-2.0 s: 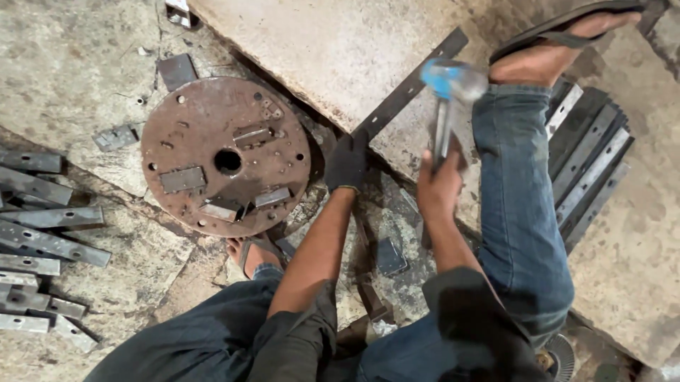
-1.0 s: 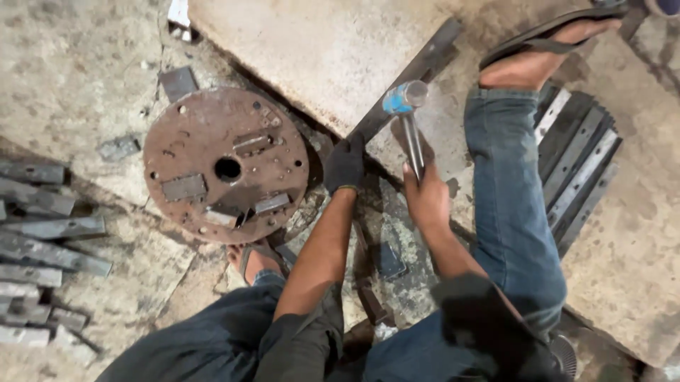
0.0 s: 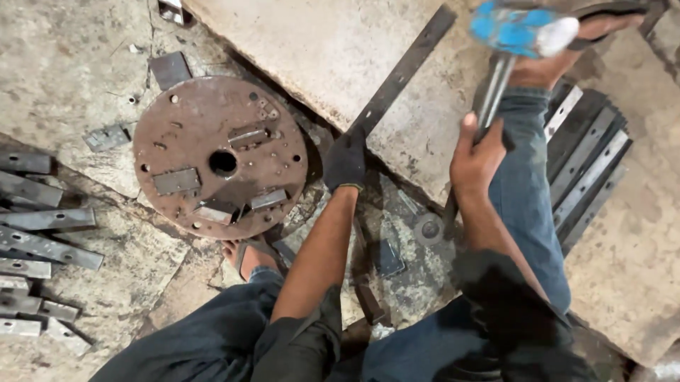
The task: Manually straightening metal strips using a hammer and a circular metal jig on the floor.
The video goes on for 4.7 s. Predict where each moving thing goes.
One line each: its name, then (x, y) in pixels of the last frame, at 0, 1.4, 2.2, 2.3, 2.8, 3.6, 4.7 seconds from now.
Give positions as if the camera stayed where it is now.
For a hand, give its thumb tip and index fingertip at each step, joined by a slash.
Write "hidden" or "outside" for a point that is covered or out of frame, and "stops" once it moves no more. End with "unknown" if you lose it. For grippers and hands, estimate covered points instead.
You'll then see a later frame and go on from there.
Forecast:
blue-headed hammer: (497, 80) (417, 96) (401, 114) (416, 104) (473, 48) (438, 136) (460, 138)
flat metal strip with holes: (399, 79) (395, 74) (407, 69) (397, 75) (394, 72) (411, 75) (411, 154)
left hand: (360, 127)/(354, 133) (361, 121)/(355, 132) (362, 124)/(357, 131) (361, 125)/(355, 131) (358, 120)/(354, 130) (380, 131)/(356, 118) (383, 197)/(377, 200)
right hand: (463, 118)/(470, 125) (425, 133)/(445, 128) (403, 155)/(421, 157) (407, 153)/(426, 158) (450, 87)/(459, 93) (427, 174)/(446, 173) (394, 181)/(419, 164)

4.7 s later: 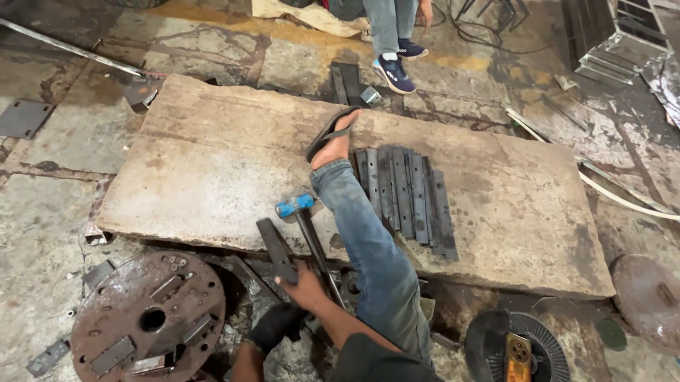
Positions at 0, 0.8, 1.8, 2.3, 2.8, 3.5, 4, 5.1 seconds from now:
flat metal strip with holes: (279, 255) (265, 249) (274, 258) (280, 251) (286, 257) (277, 257) (287, 254) (280, 243)
long rusty metal bar: (266, 295) (266, 295) (266, 295) (232, 273) (230, 255) (259, 241) stops
left hand: (288, 299)/(294, 307) (287, 339)/(272, 350) (265, 303)/(267, 301) (241, 285)/(244, 277) (239, 266)/(227, 250) (267, 261)/(261, 250) (263, 260)/(256, 246) (256, 257)/(258, 245)
right hand: (278, 279)/(294, 258) (274, 284)/(287, 260) (282, 278)/(290, 264) (287, 269)/(289, 261) (290, 261)/(290, 257) (279, 258)/(281, 261) (288, 253)/(286, 249) (287, 253)/(285, 254)

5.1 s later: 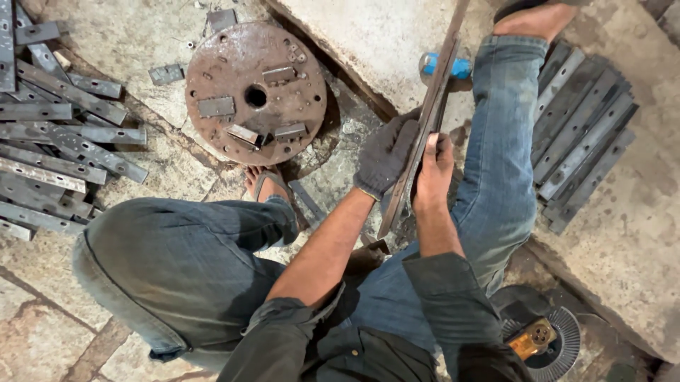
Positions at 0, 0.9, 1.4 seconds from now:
flat metal strip with holes: (432, 122) (427, 136) (427, 144)
long rusty metal bar: (427, 111) (420, 136) (428, 124)

